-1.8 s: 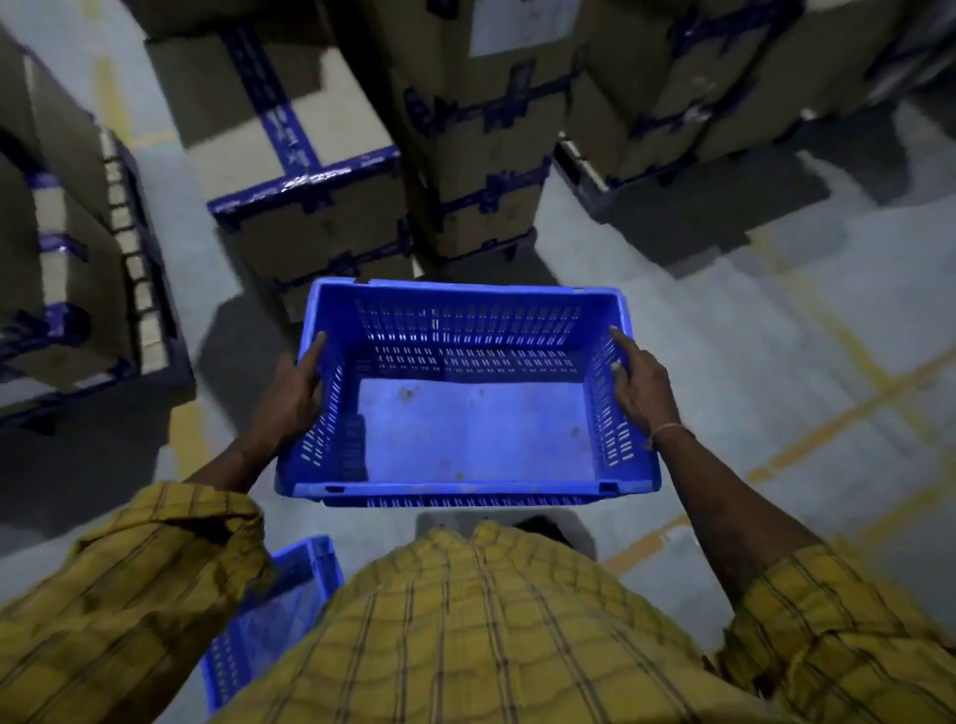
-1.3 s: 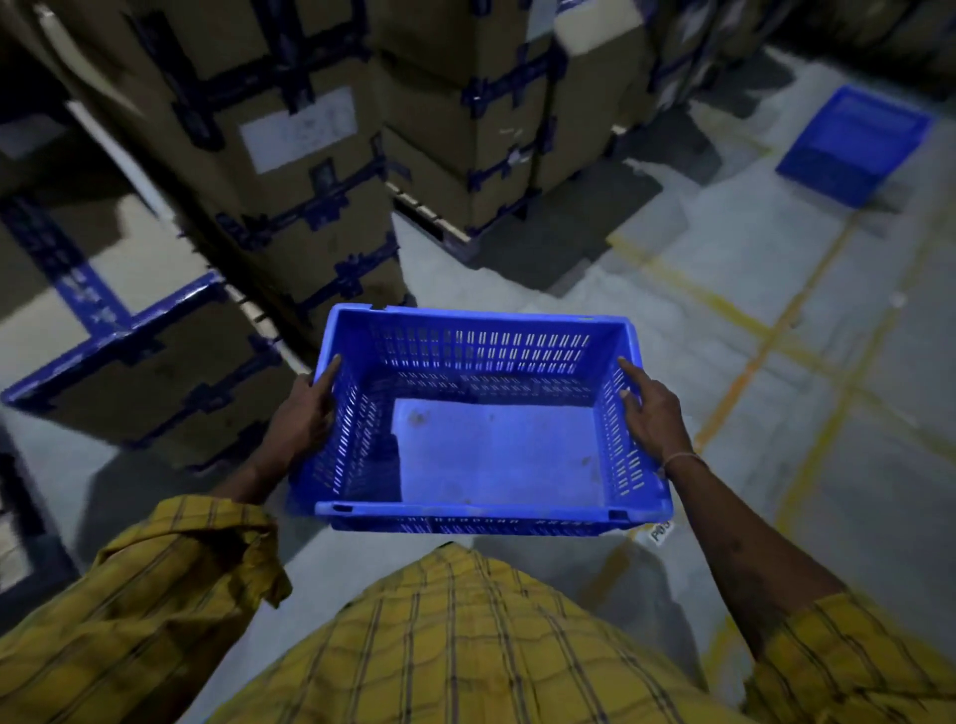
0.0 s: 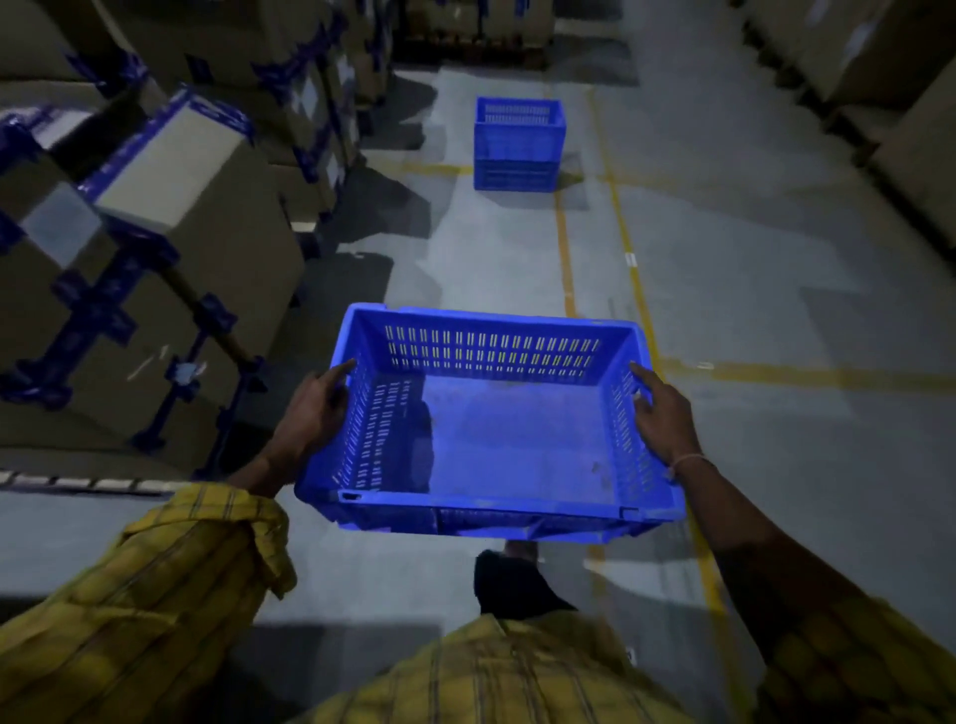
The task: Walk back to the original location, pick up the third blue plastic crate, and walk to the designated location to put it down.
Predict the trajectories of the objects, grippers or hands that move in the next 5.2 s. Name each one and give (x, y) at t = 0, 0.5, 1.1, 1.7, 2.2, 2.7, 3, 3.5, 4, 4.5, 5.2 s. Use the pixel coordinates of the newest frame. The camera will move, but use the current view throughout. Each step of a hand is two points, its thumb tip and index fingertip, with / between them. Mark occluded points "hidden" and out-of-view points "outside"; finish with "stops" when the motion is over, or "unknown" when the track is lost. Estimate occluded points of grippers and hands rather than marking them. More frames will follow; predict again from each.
blue plastic crate with solid bottom: (491, 424) (529, 286) (518, 183) (531, 117) (535, 83) (528, 58) (530, 55) (526, 92) stops
left hand: (343, 394)/(352, 363) (416, 249)/(419, 219) (433, 133)/(433, 116) (467, 65)/(466, 57) (477, 43)/(478, 28) (485, 11)/outside outside (487, 64)/(481, 55) (492, 69)/(482, 54) (490, 70)/(481, 58) (496, 74)/(485, 65)
right hand: (639, 401)/(634, 369) (657, 244)/(651, 220) (613, 145)/(611, 131) (608, 83)/(605, 64) (604, 46)/(608, 31) (586, 30)/(592, 27) (583, 36)/(589, 32) (574, 68)/(576, 59) (568, 73)/(570, 62) (567, 77)/(569, 62) (558, 78)/(568, 63)

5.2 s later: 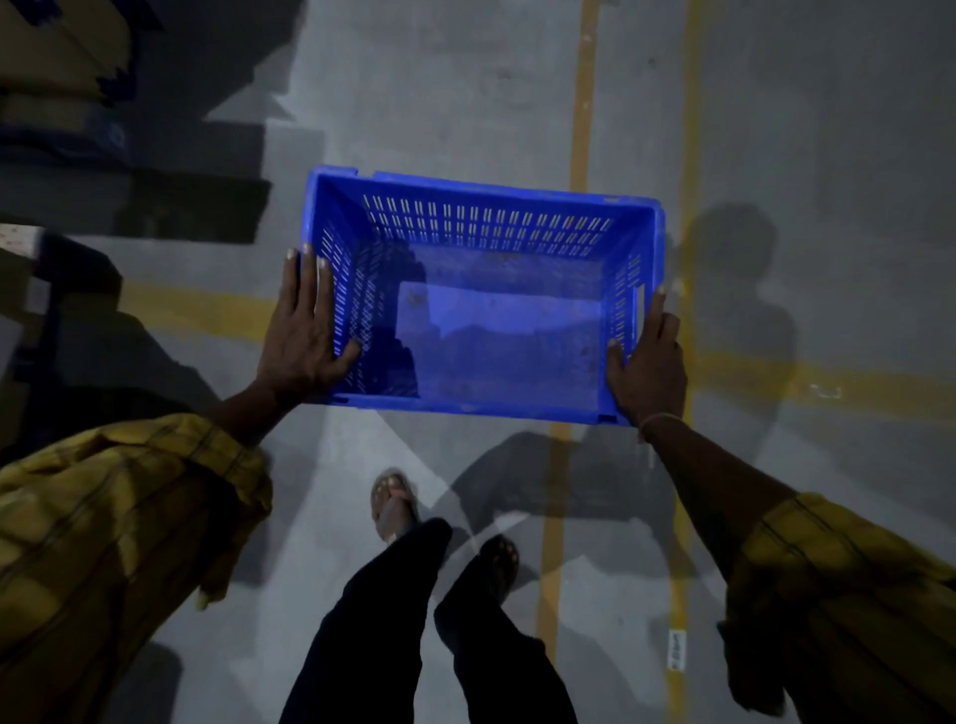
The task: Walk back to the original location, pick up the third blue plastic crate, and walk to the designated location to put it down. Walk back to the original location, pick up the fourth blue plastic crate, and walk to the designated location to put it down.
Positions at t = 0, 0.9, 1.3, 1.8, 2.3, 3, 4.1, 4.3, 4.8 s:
left hand: (367, 342)/(328, 271) (252, 458)/(166, 319) (77, 602)/outside outside unknown
right hand: (608, 346)/(659, 294) (489, 331)/(581, 235) (228, 363)/(309, 207) outside unknown

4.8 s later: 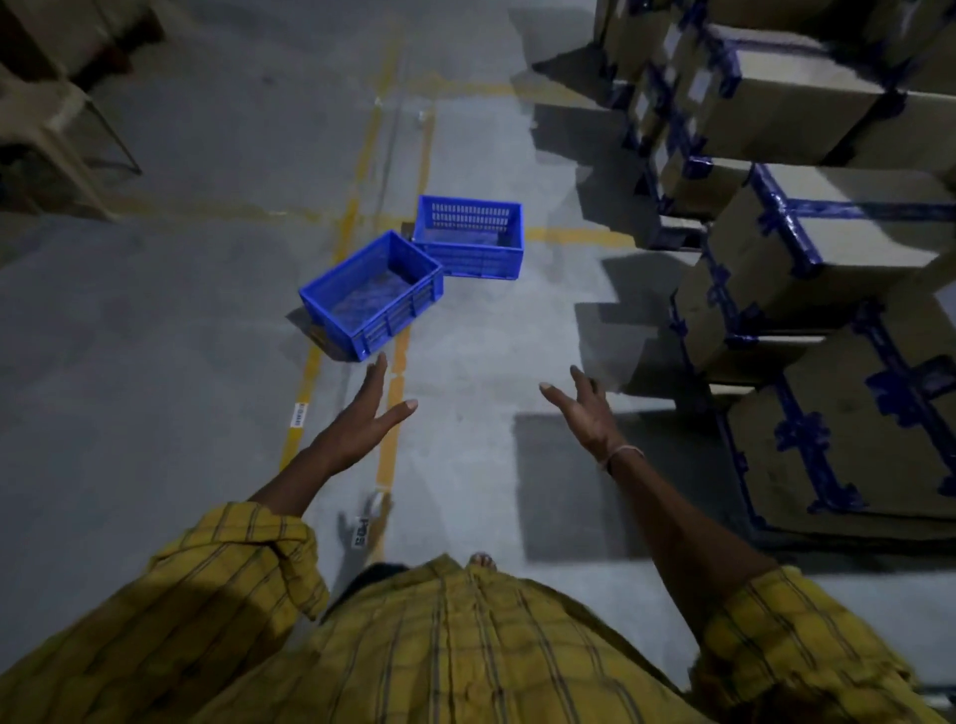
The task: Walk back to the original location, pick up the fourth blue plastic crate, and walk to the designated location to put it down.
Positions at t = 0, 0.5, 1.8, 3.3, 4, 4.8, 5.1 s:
blue plastic crate with lattice bottom: (469, 237) (469, 237) (469, 237) (486, 134) (512, 114) (584, 198) (611, 262)
left hand: (416, 399)/(383, 350) (414, 224)/(389, 200) (437, 176)/(428, 163) (424, 105)/(426, 89) (448, 65)/(461, 49) (560, 111)/(586, 100) (618, 163)/(651, 157)
right hand: (544, 383)/(571, 368) (512, 218)/(539, 220) (505, 165)/(516, 170) (550, 124)/(553, 110) (588, 110)/(597, 101) (635, 243)/(666, 232) (631, 320)/(666, 319)

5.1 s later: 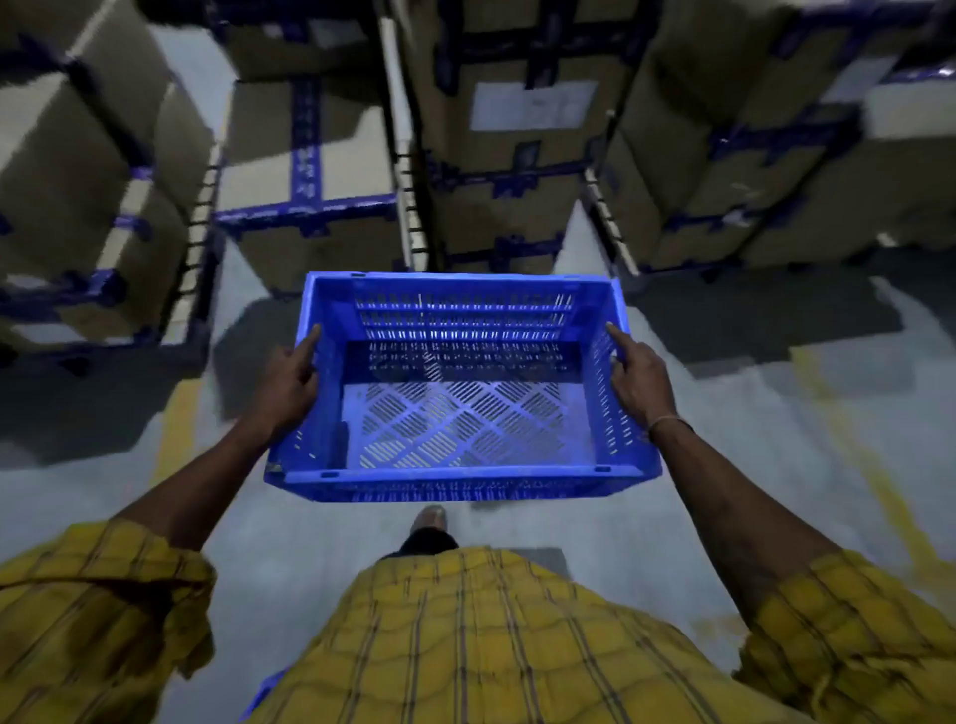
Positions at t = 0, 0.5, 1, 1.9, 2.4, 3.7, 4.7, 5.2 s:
blue plastic crate with lattice bottom: (463, 388) (616, 352) (785, 393) outside outside outside outside outside
left hand: (311, 375)/(314, 328) (510, 270)/(535, 239) (708, 283)/(745, 265) outside outside outside outside outside
right hand: (617, 362)/(611, 328) (769, 418)/(785, 390) (936, 520)/outside outside outside outside outside outside

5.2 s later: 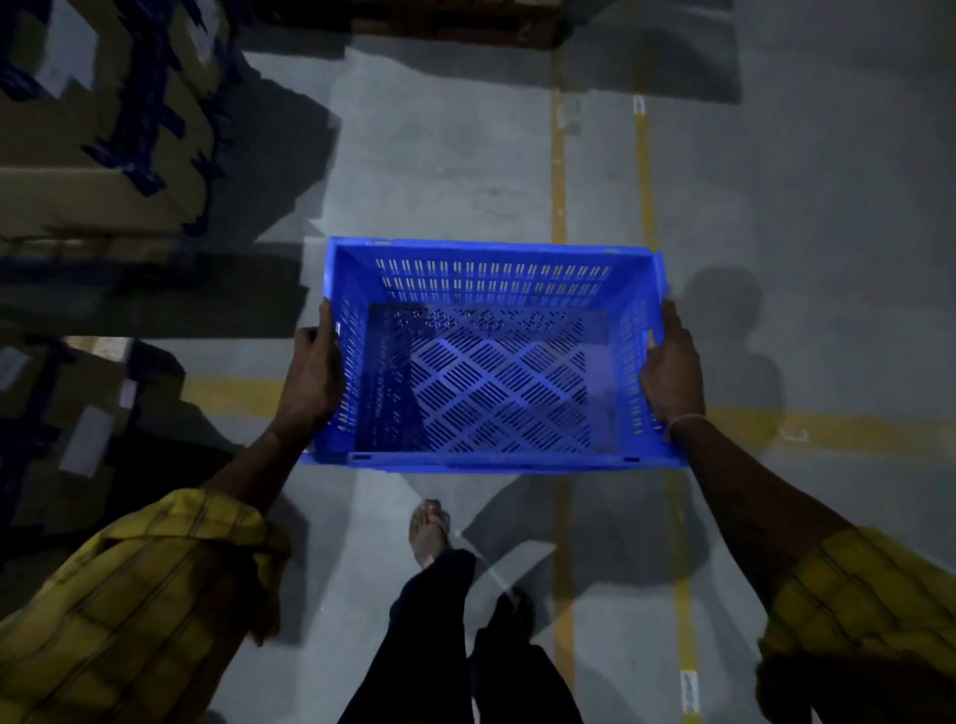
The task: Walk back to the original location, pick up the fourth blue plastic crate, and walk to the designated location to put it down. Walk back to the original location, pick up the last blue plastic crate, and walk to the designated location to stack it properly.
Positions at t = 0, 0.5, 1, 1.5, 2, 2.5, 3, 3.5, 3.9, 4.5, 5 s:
left hand: (358, 358)/(322, 299) (361, 375)/(336, 315) (364, 379)/(337, 312) (376, 389)/(332, 328) (288, 515)/(208, 456) outside outside outside unknown
right hand: (652, 348)/(669, 305) (650, 370)/(672, 312) (650, 369)/(670, 309) (620, 375)/(663, 314) (400, 372)/(415, 287) (248, 657)/(193, 553) outside outside unknown

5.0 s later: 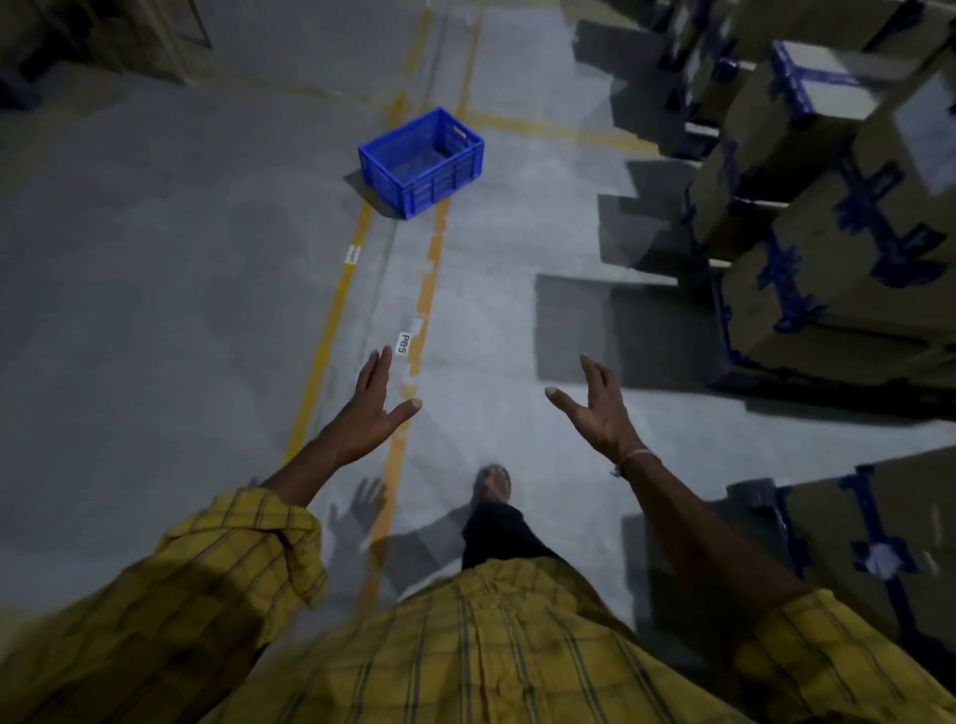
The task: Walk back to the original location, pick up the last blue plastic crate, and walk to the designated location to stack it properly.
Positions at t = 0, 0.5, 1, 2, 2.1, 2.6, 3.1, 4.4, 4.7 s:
blue plastic crate with lattice bottom: (421, 163) (421, 163) (421, 163) (421, 163) (421, 163) (424, 163) (423, 149) (398, 37) (406, 82)
left hand: (421, 401)/(389, 345) (407, 188)/(375, 164) (401, 72)/(375, 65) (407, 30)/(383, 31) (405, 35)/(382, 53) (393, 157)/(373, 155) (380, 144)/(365, 133) (404, 37)/(377, 39) (449, 82)/(424, 89)
right hand: (551, 390)/(582, 360) (505, 182)/(530, 174) (480, 71)/(500, 67) (454, 2)/(464, 10) (450, 22)/(460, 30) (444, 122)/(449, 118) (454, 111)/(450, 101) outside outside

